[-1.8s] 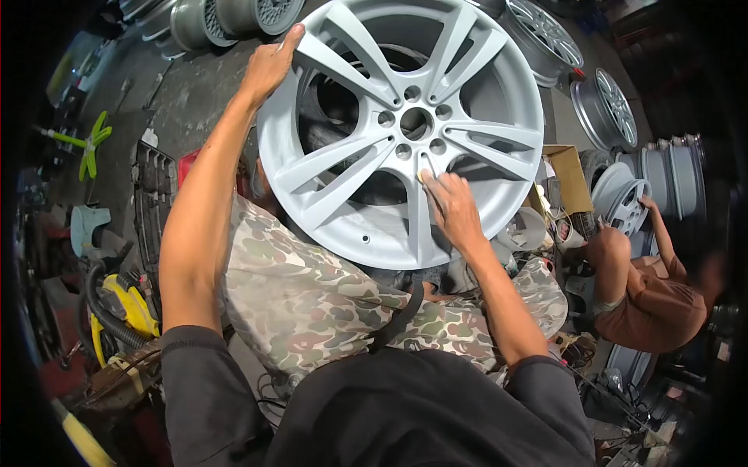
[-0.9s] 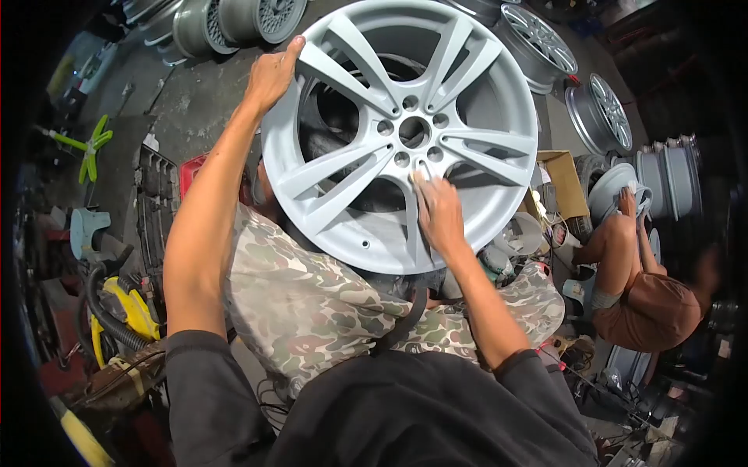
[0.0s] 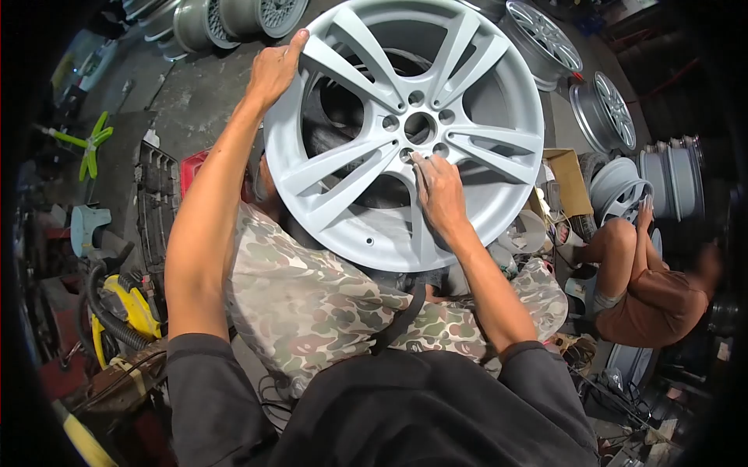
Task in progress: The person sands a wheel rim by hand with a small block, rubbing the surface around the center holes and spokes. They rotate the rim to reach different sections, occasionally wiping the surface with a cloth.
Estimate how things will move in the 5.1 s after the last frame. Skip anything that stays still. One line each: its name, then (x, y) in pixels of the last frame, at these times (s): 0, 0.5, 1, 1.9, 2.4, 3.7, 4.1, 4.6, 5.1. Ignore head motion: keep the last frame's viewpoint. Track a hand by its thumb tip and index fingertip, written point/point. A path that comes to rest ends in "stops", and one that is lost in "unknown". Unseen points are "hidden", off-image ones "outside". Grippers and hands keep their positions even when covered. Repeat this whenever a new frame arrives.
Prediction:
small tan sanding block: (413, 155) (414, 162) (420, 155) (431, 156) (437, 157) (440, 168) (446, 172) (436, 154) (450, 178)
right hand: (417, 179)/(414, 161) (417, 166)/(416, 164) (436, 164)/(432, 151) (429, 167)/(423, 166) (438, 160)/(437, 154) (444, 170)/(443, 169) (446, 174)/(448, 175) (438, 158)/(439, 161) (450, 178)/(451, 177)

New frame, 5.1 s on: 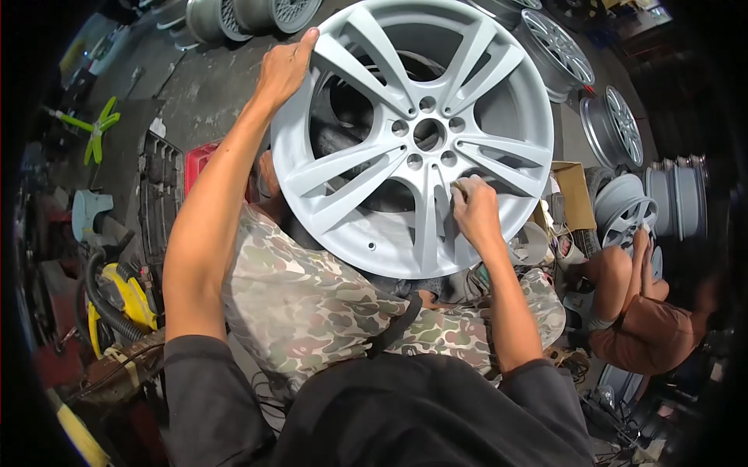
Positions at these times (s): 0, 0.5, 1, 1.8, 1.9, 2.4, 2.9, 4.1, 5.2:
light gray split-spoke wheel rim: (428, 134) (425, 135) (427, 134) (428, 135) (428, 134) (429, 136) (428, 135) (413, 136) (414, 137)
small tan sanding block: (456, 186) (420, 178) (421, 174) (413, 167) (415, 168) (409, 173) (403, 178) (418, 166) (413, 168)
right hand: (456, 185)/(457, 184) (427, 193)/(426, 189) (418, 191)/(417, 175) (410, 170)/(417, 173) (414, 172)/(422, 179) (427, 176)/(423, 181) (413, 162)/(403, 178) (428, 172)/(434, 171) (417, 175)/(420, 185)

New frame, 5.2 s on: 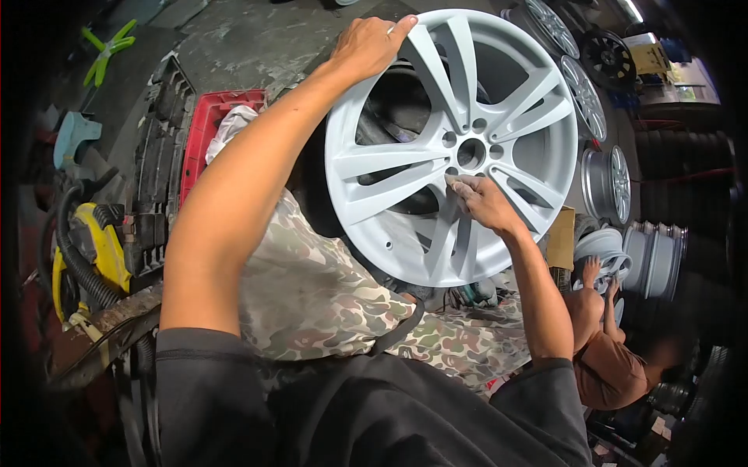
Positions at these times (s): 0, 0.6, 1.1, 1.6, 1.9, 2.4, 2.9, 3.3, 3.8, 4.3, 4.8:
light gray split-spoke wheel rim: (470, 153) (473, 153) (473, 155) (473, 155) (473, 154) (474, 155) (473, 154) (475, 154) (476, 155) (478, 149) (487, 155)
small tan sanding block: (451, 179) (452, 174) (452, 186) (449, 179) (443, 186) (437, 184) (453, 180) (454, 177) (481, 226) (457, 219) (475, 196)
left hand: (415, 22)/(388, 45) (413, 18)/(389, 41) (416, 22)/(389, 42) (416, 20)/(390, 44) (415, 19)/(387, 43) (415, 15)/(387, 32) (411, 18)/(382, 38) (397, 32)/(375, 39) (351, 99)/(316, 129) (397, 41)/(352, 59) (449, 104)/(448, 76)
right hand: (455, 186)/(452, 196) (452, 171)/(445, 174) (462, 205)/(456, 184) (454, 197)/(449, 181) (446, 218)/(449, 187) (428, 207)/(441, 184) (450, 202)/(458, 181) (447, 194)/(453, 184) (484, 226)/(477, 220) (455, 219)/(444, 213) (477, 209)/(477, 199)

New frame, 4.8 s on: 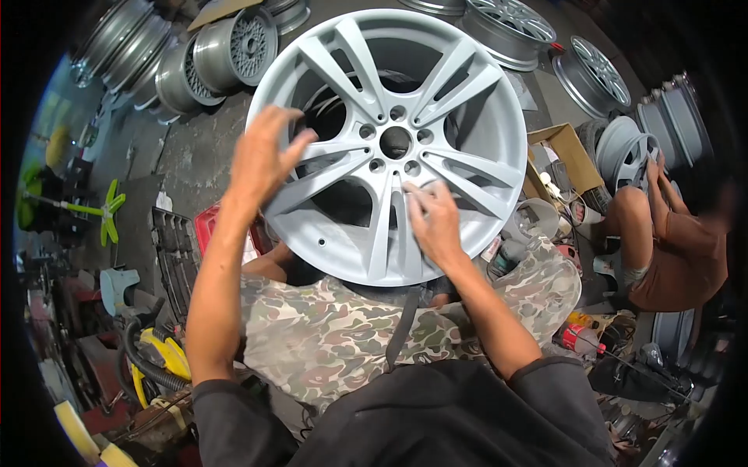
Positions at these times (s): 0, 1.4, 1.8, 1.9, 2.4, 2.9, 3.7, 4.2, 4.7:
small tan sanding block: (408, 186) (395, 177) (396, 183) (414, 196) (393, 178) (405, 196) (392, 174) (388, 173) (376, 211)
left hand: (310, 136)/(297, 115) (329, 185)/(327, 141) (329, 184)/(323, 143) (329, 181)/(319, 144) (330, 177)/(319, 143) (329, 179)/(320, 144) (327, 180)/(316, 146) stops
right hand: (417, 196)/(414, 187) (403, 189)/(395, 174) (413, 201)/(401, 185) (421, 213)/(414, 193) (399, 197)/(395, 176) (409, 212)/(406, 193) (396, 183)/(394, 170) (396, 183)/(391, 170) (380, 227)/(375, 210)

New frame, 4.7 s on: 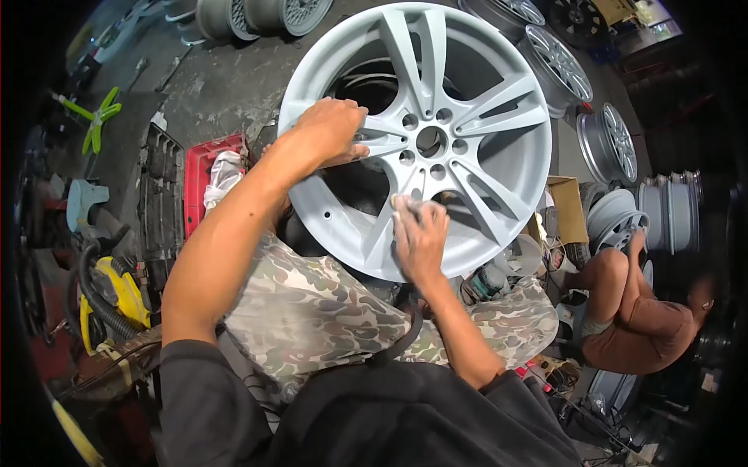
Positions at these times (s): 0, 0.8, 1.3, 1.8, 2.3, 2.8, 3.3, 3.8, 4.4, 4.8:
small tan sanding block: (397, 201) (405, 188) (404, 183) (449, 196) (435, 172) (439, 178) (439, 174) (458, 174) (449, 187) (454, 194)
left hand: (358, 151)/(360, 112) (343, 147)/(333, 117) (345, 145)/(336, 115) (365, 140)/(360, 112) (368, 142)/(361, 112) (363, 142)/(357, 111) (355, 140)/(350, 108) stops
right hand: (396, 218)/(397, 200) (412, 203)/(402, 191) (410, 195)/(406, 180) (450, 216)/(446, 205) (439, 190)/(435, 178) (449, 183)/(449, 186) (450, 179)/(455, 181) (466, 182)/(459, 175) (463, 207)/(456, 181) (469, 207)/(459, 180)

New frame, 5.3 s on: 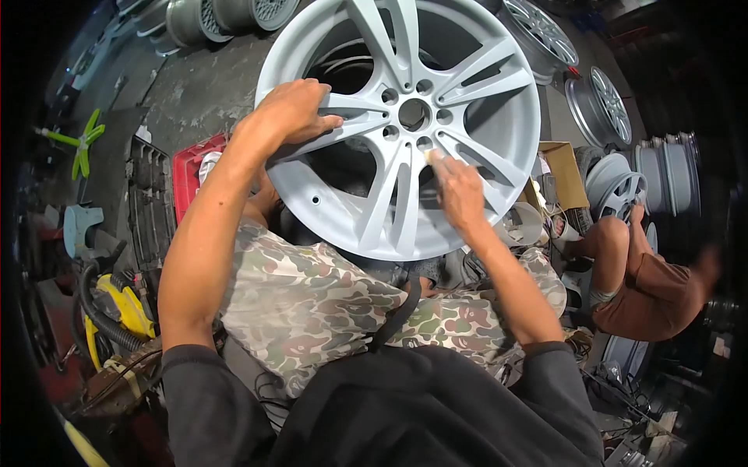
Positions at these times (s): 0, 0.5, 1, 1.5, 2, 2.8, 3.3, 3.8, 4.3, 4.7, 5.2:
small tan sanding block: (430, 155) (435, 156) (423, 176) (430, 171) (443, 170) (424, 165) (424, 157) (455, 190) (492, 161) (482, 167) (463, 176)
left hand: (333, 124)/(322, 93) (336, 124)/(324, 93) (334, 121)/(322, 90) (335, 122)/(324, 91) (337, 122)/(323, 90) (339, 126)/(323, 91) (332, 124)/(320, 87) (290, 99)/(273, 82) (277, 113)/(262, 135) (287, 157)/(285, 179) (279, 77)/(264, 97)
right hand: (444, 180)/(436, 154) (450, 178)/(442, 155) (424, 191)/(422, 176) (431, 171)/(422, 178) (446, 175)/(439, 167) (427, 181)/(423, 168) (426, 166)/(419, 152) (439, 212)/(433, 201) (483, 165)/(487, 167) (478, 166)/(480, 168) (459, 175)/(462, 179)

